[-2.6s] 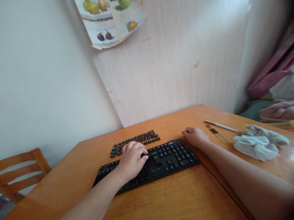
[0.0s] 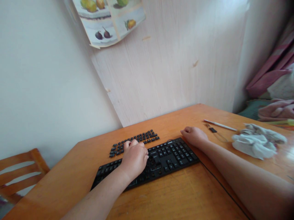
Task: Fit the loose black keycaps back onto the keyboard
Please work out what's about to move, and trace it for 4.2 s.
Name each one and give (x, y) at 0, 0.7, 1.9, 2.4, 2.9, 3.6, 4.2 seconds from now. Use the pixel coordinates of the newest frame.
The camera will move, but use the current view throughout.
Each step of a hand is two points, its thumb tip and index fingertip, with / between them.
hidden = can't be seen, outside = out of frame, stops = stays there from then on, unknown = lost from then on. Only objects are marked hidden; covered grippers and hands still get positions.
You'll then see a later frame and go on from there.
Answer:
left hand: (148, 156)/(147, 159) (148, 155)/(147, 161) (141, 160)/(150, 158) (131, 150)/(136, 146) (89, 158)/(92, 157) (89, 158)/(101, 157) (90, 157)/(102, 156)
right hand: (182, 131)/(185, 136) (182, 131)/(185, 136) (182, 131)/(185, 137) (181, 131)/(186, 138) (181, 132)/(186, 139) (178, 137)/(182, 140) (180, 136)/(184, 140)

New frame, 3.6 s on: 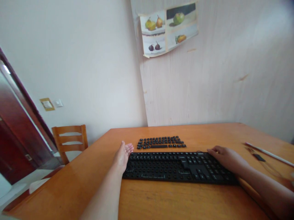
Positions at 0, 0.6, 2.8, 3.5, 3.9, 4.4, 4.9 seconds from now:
left hand: (123, 142)/(132, 145) (125, 142)/(133, 144) (128, 146)/(128, 145) (129, 146)/(129, 145) (129, 146)/(130, 146) stops
right hand: (208, 150)/(212, 156) (210, 150)/(215, 156) (216, 148)/(218, 152) stops

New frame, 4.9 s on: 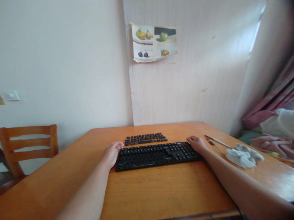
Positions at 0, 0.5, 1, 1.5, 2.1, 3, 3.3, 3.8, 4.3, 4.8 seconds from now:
medium black keycap: (128, 137) (128, 137) (128, 137) (128, 137) (128, 139) (123, 145) (122, 153) (122, 156) stops
left hand: (119, 144)/(120, 143) (116, 142)/(118, 142) (112, 140)/(117, 141) stops
right hand: (187, 139)/(189, 144) (186, 135)/(189, 140) (147, 132)/(148, 134) (130, 137)/(131, 137) (129, 139)/(130, 138) (124, 146)/(126, 145) (123, 155)/(124, 155) (123, 158)/(124, 157) stops

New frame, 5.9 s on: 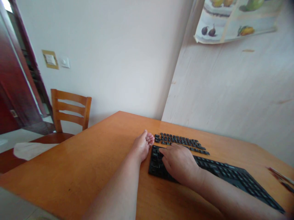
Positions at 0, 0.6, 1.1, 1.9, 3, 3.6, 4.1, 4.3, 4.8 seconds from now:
right hand: (165, 157)/(164, 159) (163, 160)/(158, 160) (163, 161)/(160, 163) (170, 135)/(168, 137) (163, 135)/(162, 134) stops

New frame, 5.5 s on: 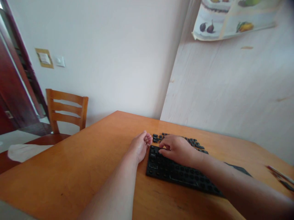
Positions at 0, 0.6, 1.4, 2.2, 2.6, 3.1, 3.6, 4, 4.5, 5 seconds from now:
small black keycap: (160, 149) (159, 157) stops
right hand: (161, 151)/(161, 150) (159, 159)/(160, 159) (158, 159)/(162, 161) (162, 166)/(161, 164) (164, 163)/(163, 164) (165, 162)/(163, 164) (166, 162)/(162, 164) (171, 138)/(167, 139) (167, 133)/(166, 132) (164, 135)/(164, 133)

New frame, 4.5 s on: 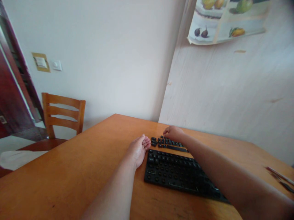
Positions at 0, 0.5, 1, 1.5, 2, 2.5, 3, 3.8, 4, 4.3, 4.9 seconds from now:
small black keycap: (162, 137) (162, 136) (161, 137) (160, 137) (163, 161) stops
right hand: (165, 136)/(164, 135) (163, 138)/(163, 136) (162, 138)/(163, 138) (162, 138)/(161, 138) (164, 162)/(164, 162) (163, 163)/(165, 165) (163, 163)/(166, 166) (166, 171)/(165, 170) (166, 172)/(164, 171) (170, 167)/(168, 168) (170, 169)/(167, 171)

